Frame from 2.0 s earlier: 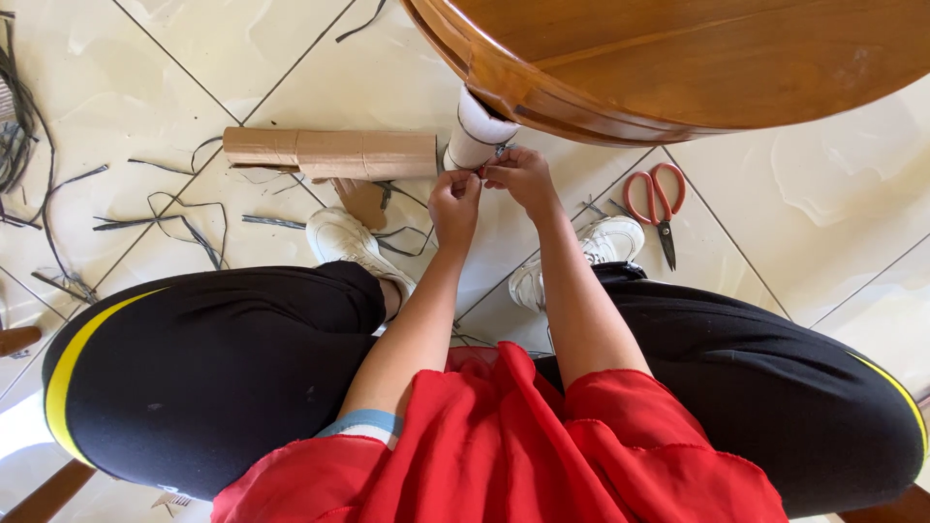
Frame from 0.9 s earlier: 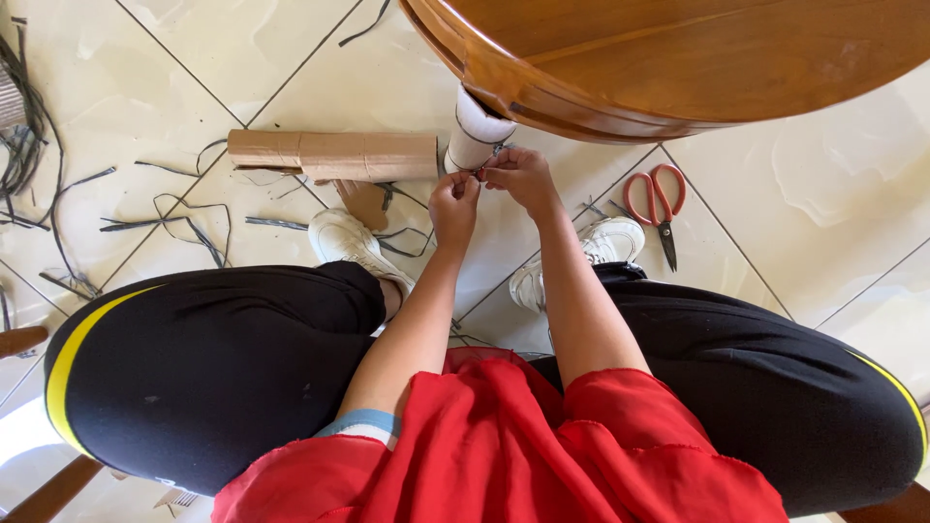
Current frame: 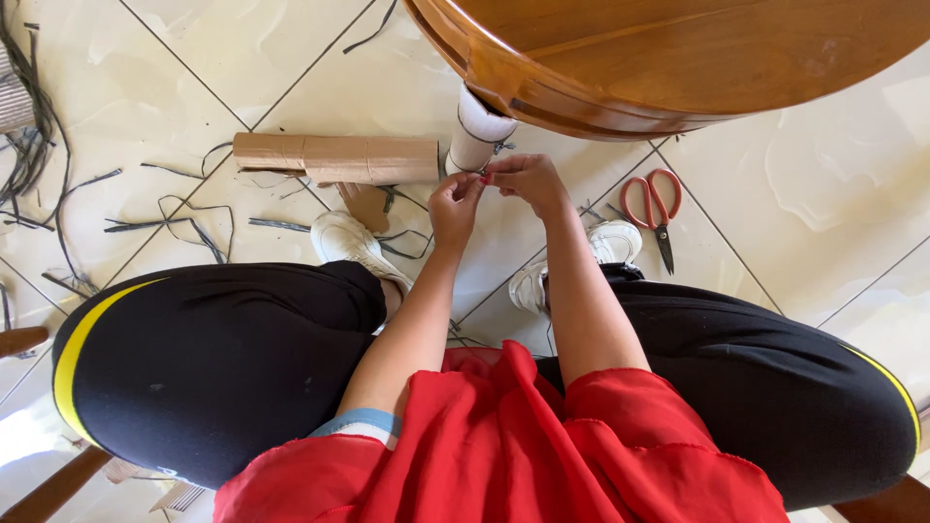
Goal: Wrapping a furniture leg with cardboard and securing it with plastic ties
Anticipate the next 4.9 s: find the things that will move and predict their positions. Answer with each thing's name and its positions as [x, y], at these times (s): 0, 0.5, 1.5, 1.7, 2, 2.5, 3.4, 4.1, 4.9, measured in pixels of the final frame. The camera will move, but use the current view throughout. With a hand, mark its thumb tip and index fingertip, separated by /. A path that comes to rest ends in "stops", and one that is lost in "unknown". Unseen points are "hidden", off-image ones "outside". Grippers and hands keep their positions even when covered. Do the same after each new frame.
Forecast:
round-seat wooden chair: [657, 55] [657, 55] [657, 55] [657, 55] [657, 55] [657, 55] outside outside outside
left hand: [484, 182]/[479, 180] [477, 176]/[476, 177] [467, 201]/[463, 196] [470, 193]/[466, 187] [469, 193]/[467, 186] [464, 184]/[460, 180] outside [398, 17]/[469, 5] [473, 87]/[532, 49]
right hand: [491, 179]/[490, 168] [491, 173]/[492, 159] [498, 240]/[495, 232] [498, 202]/[496, 198] [508, 185]/[507, 181] [589, 133]/[586, 138] [579, 62]/[574, 83] [634, 80]/[650, 93] [818, 82]/[783, 58]

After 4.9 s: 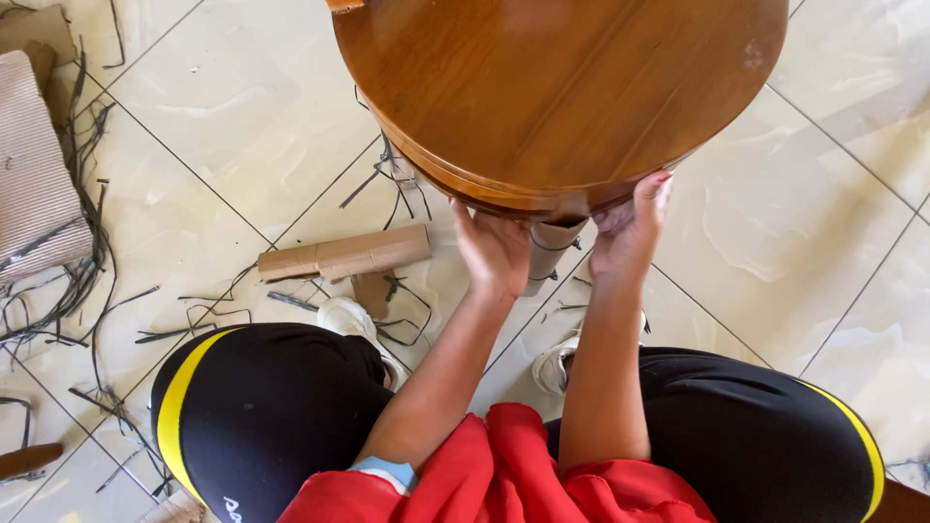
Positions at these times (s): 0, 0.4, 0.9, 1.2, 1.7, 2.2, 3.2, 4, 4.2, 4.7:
round-seat wooden chair: [559, 90] [581, 95] [591, 94] [604, 79] [616, 65] [582, 45] [552, 33] [565, 37] [565, 42] [583, 74]
left hand: [448, 200]/[487, 172] [479, 213]/[522, 184] [472, 206]/[502, 183] [415, 131]/[449, 123] [430, 101]/[479, 124] [433, 132]/[473, 136] [444, 153]/[457, 145] [436, 134]/[425, 138] [446, 127]/[425, 134] [487, 160]/[462, 127]
right hand: [670, 175]/[652, 162] [710, 184]/[678, 171] [720, 198]/[695, 167] [642, 215]/[658, 230] [611, 212]/[609, 203] [644, 205]/[628, 199] [624, 178]/[605, 143] [527, 180]/[562, 180] [539, 191]/[564, 180] [588, 178]/[601, 166]

